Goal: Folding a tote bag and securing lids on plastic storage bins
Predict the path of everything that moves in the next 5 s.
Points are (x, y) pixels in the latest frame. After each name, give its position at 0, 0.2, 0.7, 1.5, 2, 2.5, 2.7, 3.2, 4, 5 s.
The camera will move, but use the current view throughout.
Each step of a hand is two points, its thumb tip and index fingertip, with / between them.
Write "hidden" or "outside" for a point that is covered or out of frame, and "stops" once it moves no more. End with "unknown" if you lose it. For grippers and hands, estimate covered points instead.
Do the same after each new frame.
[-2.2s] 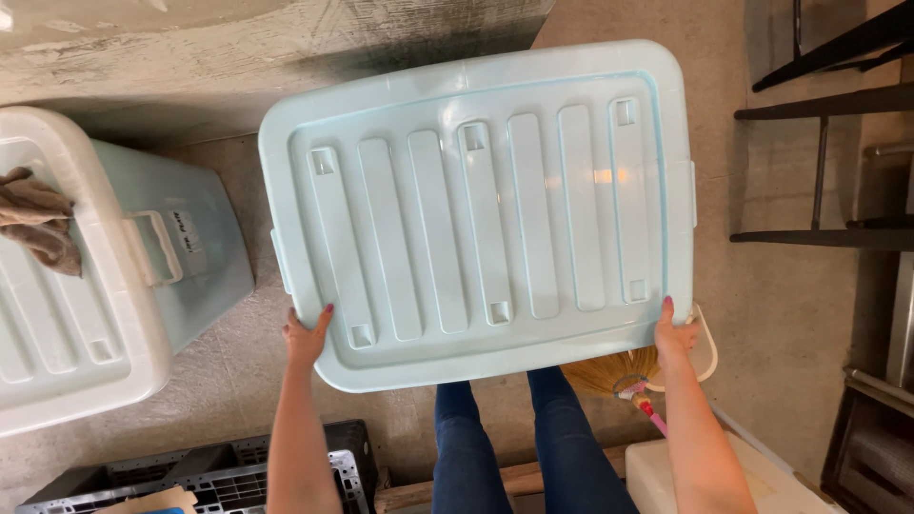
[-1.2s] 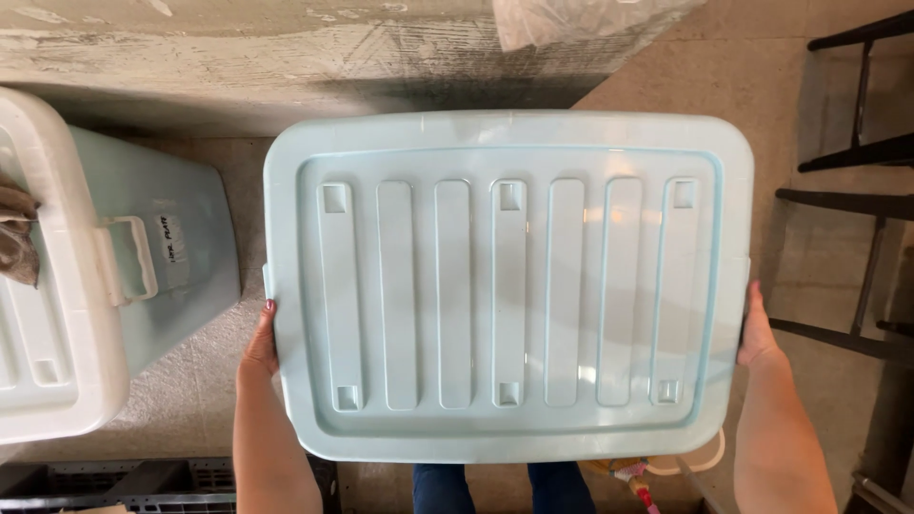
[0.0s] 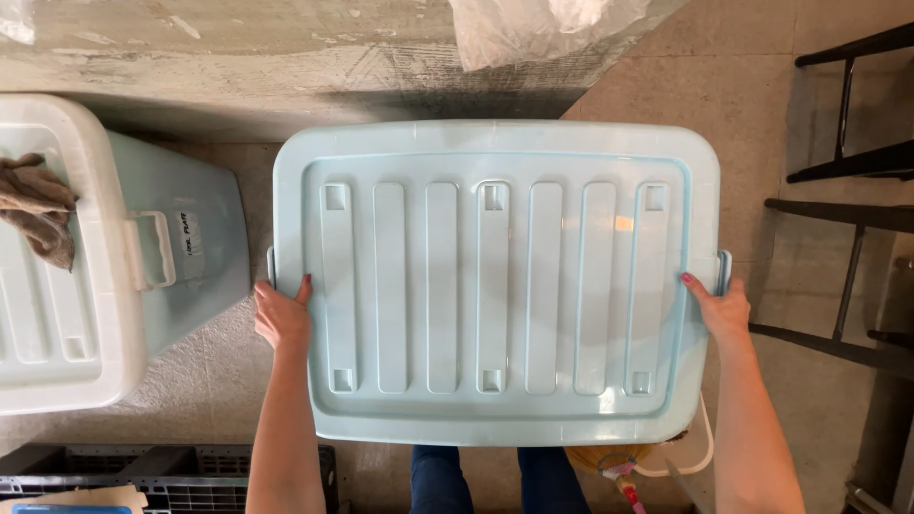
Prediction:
light blue lidded storage bin: (493, 286) (494, 286) (496, 284) (495, 282) (474, 281) (422, 266) (413, 261) (406, 254) (397, 251) (406, 261)
translucent storage bin with white lid: (64, 260) (64, 260) (64, 260) (64, 260) (64, 260) (64, 260) (64, 260) (64, 260) (64, 260) outside
left hand: (308, 275)/(268, 287) (313, 275)/(271, 286) (310, 274)/(269, 282) (307, 273)/(262, 277) (284, 271)/(247, 279) (223, 263)/(193, 276) (215, 257)/(182, 265) (206, 244)/(170, 249) (253, 267)/(215, 255) (87, 372)/(137, 377)
right hand: (685, 274)/(719, 283) (680, 272)/(725, 281) (675, 272)/(725, 282) (684, 260)/(709, 270) (668, 251)/(700, 278) (614, 227)/(641, 255) (602, 228)/(633, 256) (599, 228)/(623, 253) (584, 222)/(619, 223) (137, 268)/(178, 243)

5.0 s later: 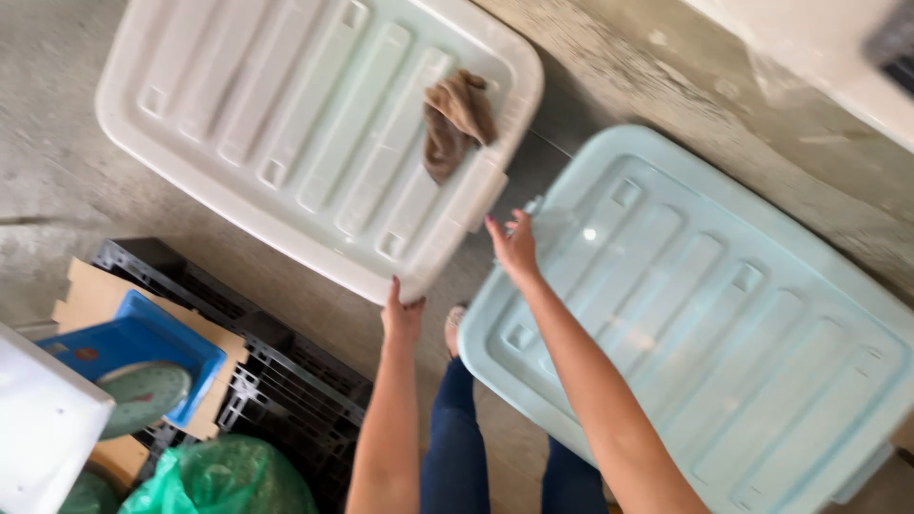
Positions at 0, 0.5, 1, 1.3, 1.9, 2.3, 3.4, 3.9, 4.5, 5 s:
translucent storage bin with white lid: (314, 97) (304, 88) (308, 98) (314, 101) (314, 96) (311, 93) (317, 106) (324, 111) (327, 111) (287, 99)
left hand: (392, 272)/(395, 290) (387, 262)/(382, 282) (383, 280)/(378, 298) (381, 278)/(376, 298) (380, 279)/(381, 289) (379, 280)/(376, 290) (454, 225)/(475, 263) (465, 246)/(478, 270) (372, 335)/(365, 332) (215, 264)/(223, 266)
right hand: (489, 216)/(517, 211) (462, 176)/(485, 185) (461, 200)/(483, 209) (499, 222)/(486, 234) (474, 224)/(480, 239) (449, 206)/(493, 217) (457, 191)/(500, 210) (473, 196)/(516, 197) (473, 194)/(518, 198) (248, 268)/(249, 264)

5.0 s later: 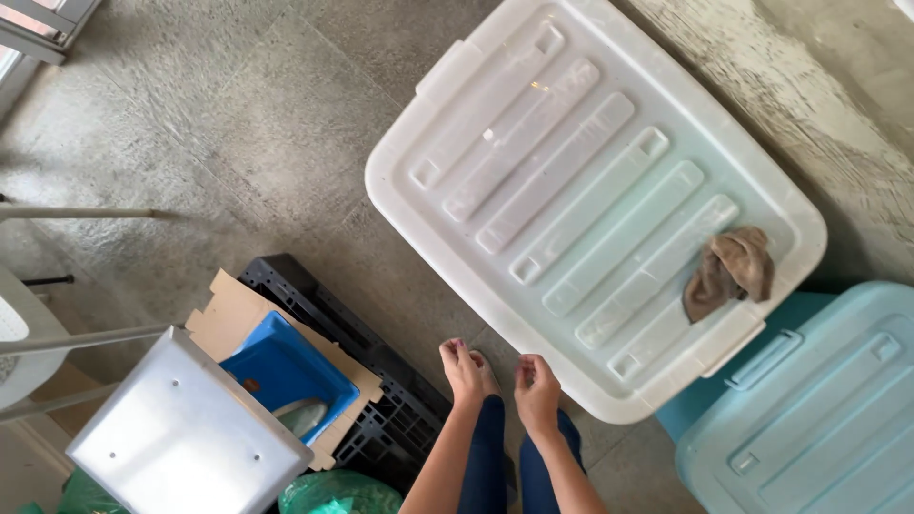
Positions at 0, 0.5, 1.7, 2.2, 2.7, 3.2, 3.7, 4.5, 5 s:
translucent storage bin with white lid: (590, 207) (590, 207) (600, 219) (610, 203) (610, 205) (593, 204) (593, 204) (573, 214) (580, 210)
left hand: (457, 344)/(464, 346) (446, 200)/(440, 179) (450, 108)/(434, 88) (453, 93)/(434, 70) (451, 86)/(434, 66) (423, 103)/(423, 71) (498, 240)/(525, 224) (419, 169)/(385, 198) (422, 168)/(404, 194)
right hand: (518, 366)/(517, 361) (439, 193)/(448, 187) (424, 73)/(431, 54) (429, 44)/(443, 51) (435, 32)/(447, 45) (441, 65)/(425, 68) (540, 219)/(497, 190) (581, 372)/(563, 366) (594, 374)/(574, 365)

